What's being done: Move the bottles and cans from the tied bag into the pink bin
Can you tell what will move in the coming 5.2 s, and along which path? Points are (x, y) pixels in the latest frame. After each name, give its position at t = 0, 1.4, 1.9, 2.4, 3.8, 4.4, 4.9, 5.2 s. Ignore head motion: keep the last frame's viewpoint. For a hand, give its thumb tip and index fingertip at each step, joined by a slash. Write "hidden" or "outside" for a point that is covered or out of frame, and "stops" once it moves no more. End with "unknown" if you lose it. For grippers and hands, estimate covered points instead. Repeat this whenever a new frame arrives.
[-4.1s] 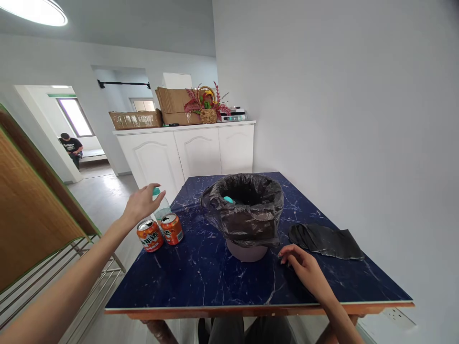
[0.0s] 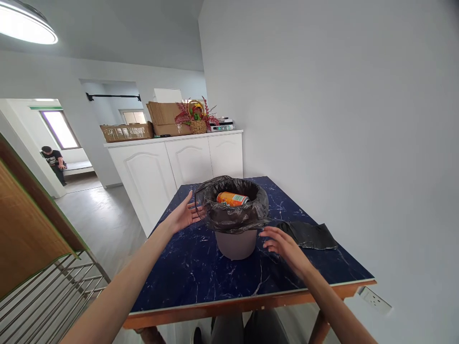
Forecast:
translucent black trash bag: (232, 206) (233, 174) (235, 171) (236, 171) (192, 117) (113, 262) (153, 257) (171, 251)
right hand: (269, 230)/(264, 232) (273, 158)/(278, 153) (272, 160)/(277, 156) (270, 158)/(268, 159) (276, 78)/(284, 82) (244, 153)/(249, 144) (252, 197)/(249, 195) (260, 201)/(258, 203)

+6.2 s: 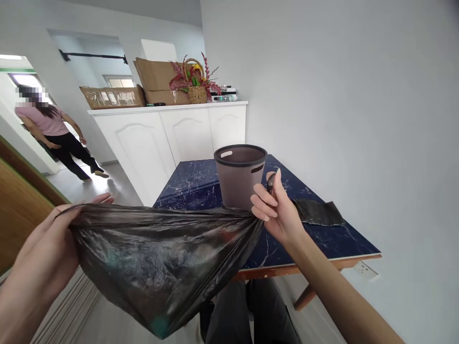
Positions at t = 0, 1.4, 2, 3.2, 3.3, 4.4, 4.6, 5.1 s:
translucent black trash bag: (165, 260) (187, 255) (197, 251) (186, 263) (186, 263) (199, 251) (201, 250) (206, 256)
left hand: (92, 206)/(101, 203) (177, 215)/(173, 208) (186, 218)/(182, 214) (172, 198)/(173, 208) (168, 206)/(171, 200) (150, 206)/(152, 214) (154, 206)/(153, 213) (171, 209)/(176, 222)
right hand: (277, 173)/(270, 185) (199, 225)/(197, 201) (201, 228)/(203, 202) (153, 227)/(157, 219) (164, 213)/(161, 220) (209, 201)/(205, 199) (210, 206)/(205, 211) (195, 197)/(199, 204)

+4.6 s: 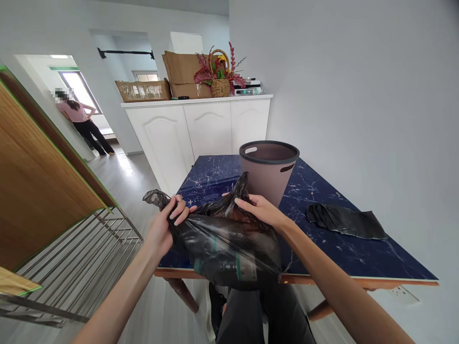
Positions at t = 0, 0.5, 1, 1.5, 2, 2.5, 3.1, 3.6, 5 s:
translucent black trash bag: (226, 244) (231, 251) (233, 261) (233, 256) (239, 257) (241, 257) (240, 257) (239, 260) (245, 272)
left hand: (182, 196)/(181, 202) (199, 200)/(202, 213) (204, 222)/(214, 217) (220, 232)/(181, 197) (215, 233)/(214, 218) (210, 226)/(211, 231) (210, 205)/(219, 219) (213, 199)/(213, 210) (183, 198)/(193, 206)
right hand: (237, 200)/(230, 205) (221, 189)/(224, 197) (195, 247)/(192, 208) (209, 194)/(194, 212) (202, 206)/(204, 231) (227, 223)/(218, 217) (226, 213)/(222, 215) (231, 224)/(209, 198) (261, 254)/(241, 247)

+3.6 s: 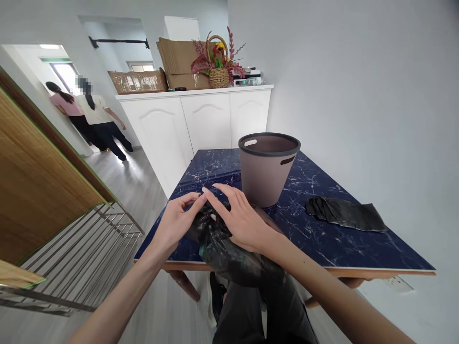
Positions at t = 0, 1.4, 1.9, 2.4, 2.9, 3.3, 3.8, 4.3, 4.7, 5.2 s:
translucent black trash bag: (237, 253) (243, 265) (374, 224) (325, 166) (315, 178) (316, 183) (313, 173) stops
black trash bag: (346, 214) (346, 214) (346, 214) (346, 214) (346, 214) (346, 214) (346, 214) (342, 211) (342, 207) (335, 206)
left hand: (209, 193)/(210, 204) (180, 192)/(190, 200) (208, 204)/(209, 213) (212, 208)/(212, 219) (212, 209)/(213, 220) (213, 210)/(213, 219) (214, 210)/(214, 219) (214, 210)/(213, 218) (215, 209)/(213, 214) (216, 206)/(210, 211)
right hand: (229, 218)/(206, 191) (258, 247)/(238, 241) (394, 169)/(378, 170) (343, 145)/(338, 142) (317, 155)/(320, 152) (308, 160)/(309, 158) (320, 186)/(325, 172) (331, 222)/(334, 205) (330, 222)/(330, 209) (332, 219)/(330, 211)

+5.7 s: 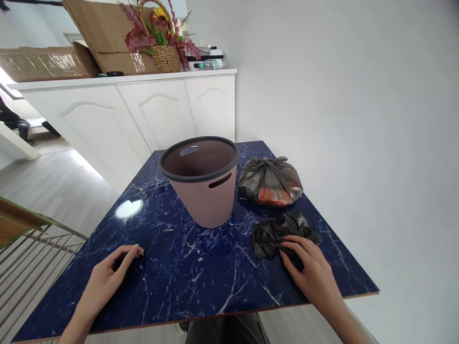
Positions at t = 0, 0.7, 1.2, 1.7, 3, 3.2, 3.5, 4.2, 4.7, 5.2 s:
black trash bag: (285, 234) (284, 235) (279, 240) (278, 243) (210, 341) outside outside outside outside outside
left hand: (140, 250)/(140, 253) (138, 252)/(140, 255) (135, 255)/(140, 258) (135, 257)/(140, 259) (158, 271)/(157, 284) (108, 284)/(111, 297) outside unknown

